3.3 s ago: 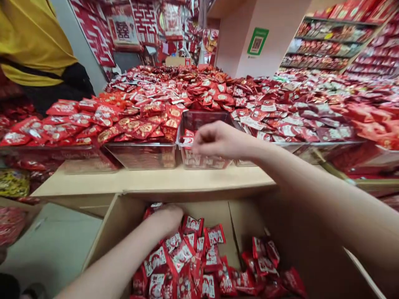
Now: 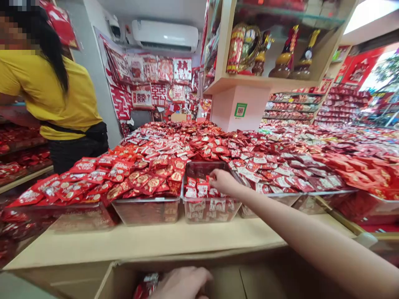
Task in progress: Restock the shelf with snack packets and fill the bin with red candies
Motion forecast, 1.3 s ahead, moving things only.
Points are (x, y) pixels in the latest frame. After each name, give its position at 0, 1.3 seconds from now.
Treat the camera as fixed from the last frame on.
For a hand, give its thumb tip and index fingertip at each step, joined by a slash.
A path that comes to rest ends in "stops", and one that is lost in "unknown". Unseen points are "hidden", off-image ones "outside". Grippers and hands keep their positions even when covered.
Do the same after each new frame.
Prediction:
left hand: outside/(210, 285) outside
right hand: (212, 183)/(211, 179) (236, 288)/outside

